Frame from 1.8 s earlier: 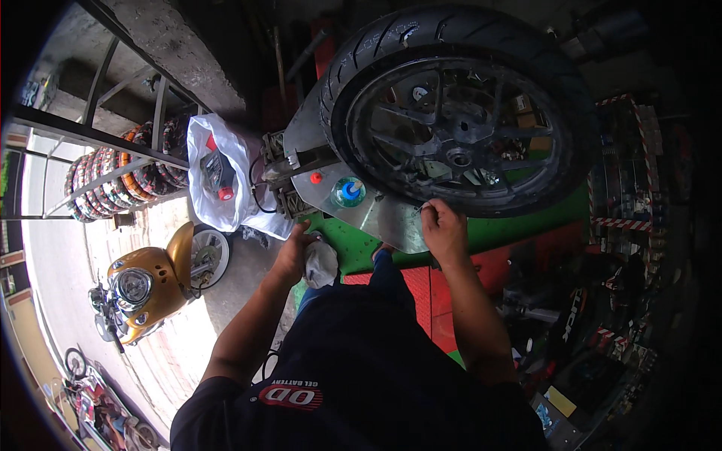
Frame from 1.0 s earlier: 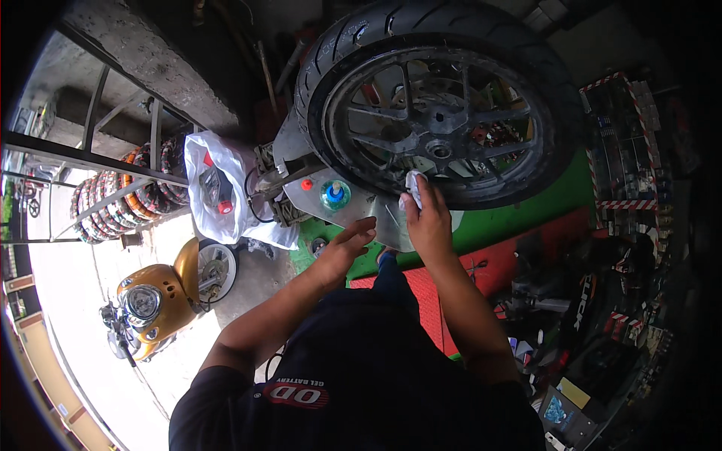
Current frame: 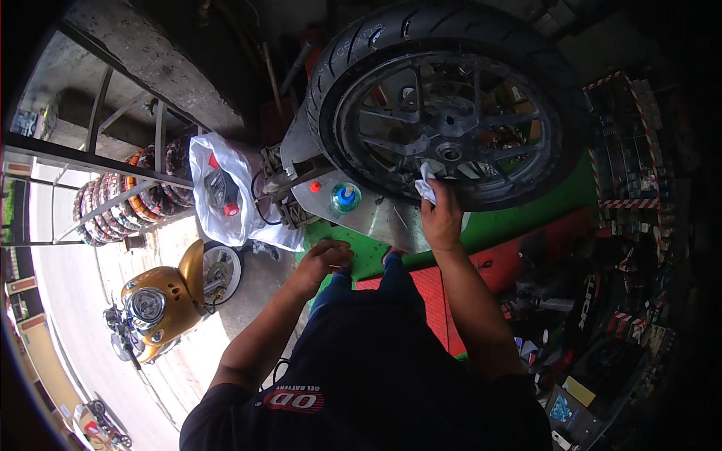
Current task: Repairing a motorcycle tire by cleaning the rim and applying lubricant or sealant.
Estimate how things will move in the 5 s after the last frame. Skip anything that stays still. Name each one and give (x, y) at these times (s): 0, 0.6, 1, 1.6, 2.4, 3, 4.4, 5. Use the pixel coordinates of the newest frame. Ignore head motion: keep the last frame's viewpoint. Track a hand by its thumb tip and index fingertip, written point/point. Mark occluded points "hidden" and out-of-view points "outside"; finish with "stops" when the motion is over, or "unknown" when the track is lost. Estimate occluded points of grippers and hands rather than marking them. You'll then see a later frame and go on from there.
white cloth rag: (425, 186) (402, 209) (396, 220) stops
green sealant bottle with blue cap and nozzle: (345, 197) (345, 197) (345, 197) (406, 243) (431, 246) (436, 237) (466, 212) (467, 203)
left hand: (342, 248)/(348, 246) (346, 242)/(332, 224) (363, 213)/(341, 183) (424, 255)/(410, 219) (446, 229)/(436, 208) (448, 215)/(447, 201) (452, 179)/(485, 194) (450, 171)/(486, 188)
right hand: (428, 191)/(432, 175) (407, 227)/(406, 210) (390, 225)/(394, 197) (428, 201)/(432, 177) (425, 179)/(426, 171) (423, 172)/(427, 170) (468, 242)/(493, 197) (475, 229)/(483, 197)

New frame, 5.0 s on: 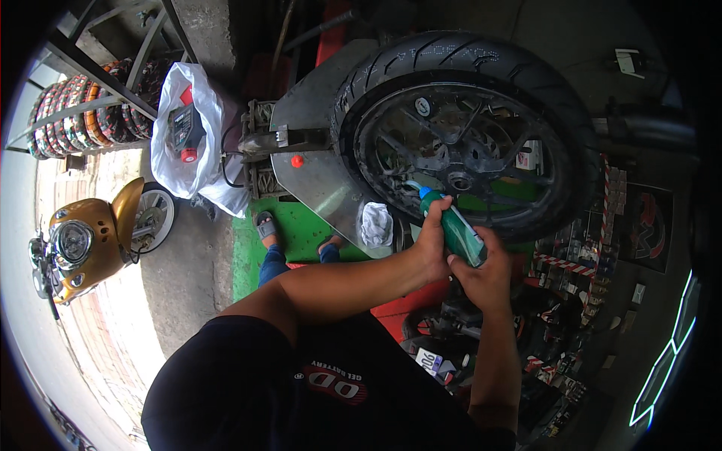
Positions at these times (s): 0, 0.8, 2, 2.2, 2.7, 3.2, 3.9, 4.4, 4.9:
green sealant bottle with blue cap and nozzle: (455, 231) (373, 234) (324, 213) (314, 192) (329, 181) (337, 180) (334, 206) (336, 224) (321, 216)
left hand: (446, 196)/(471, 222) (397, 243)/(375, 218) (350, 226)/(339, 201) (320, 181)/(328, 171) (236, 105)/(267, 105) (250, 115)/(271, 107) (273, 134)/(287, 121) (301, 144)/(315, 134) (335, 176)/(336, 165)
right hand: (456, 257)/(471, 230) (406, 180)/(399, 188) (351, 263)/(366, 202) (321, 261)/(332, 200) (360, 224)/(351, 200) (368, 222)/(364, 194) (346, 235)/(341, 201) (353, 257)/(330, 216) (323, 245)/(318, 214)

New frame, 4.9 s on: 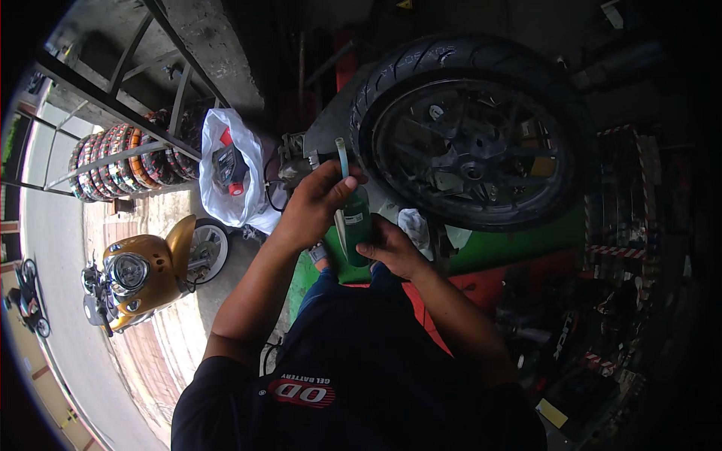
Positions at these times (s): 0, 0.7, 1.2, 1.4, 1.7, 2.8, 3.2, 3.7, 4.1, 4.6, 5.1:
white cloth rag: (413, 228) (374, 219) (360, 219) (360, 219) (360, 219) (361, 213) stops
green sealant bottle with blue cap and nozzle: (354, 222) (350, 182) stops
left hand: (356, 182)/(358, 175) (355, 177)/(353, 161) (325, 194)/(301, 167) (310, 212)/(298, 195) (348, 242)/(345, 220) (362, 231)/(367, 215) stops
right hand: (358, 247)/(354, 222) (380, 241)/(383, 230) (391, 233)/(398, 229) (388, 234)/(396, 231) (397, 237)/(401, 232) (433, 186)/(437, 175) (427, 189)/(427, 180) (428, 183)/(426, 194) (432, 180)/(425, 187) stops

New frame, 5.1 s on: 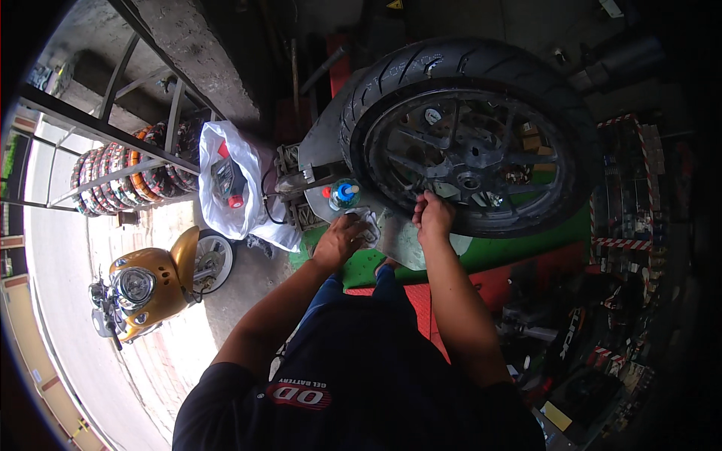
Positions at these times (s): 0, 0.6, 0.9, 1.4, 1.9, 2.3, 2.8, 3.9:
right hand: (430, 188)/(423, 196) (438, 186)/(430, 193) (442, 186)/(433, 194) (450, 188)/(440, 195) (428, 190)/(421, 199) (433, 187)/(425, 195) (428, 189)/(419, 197) (396, 234)/(401, 245)

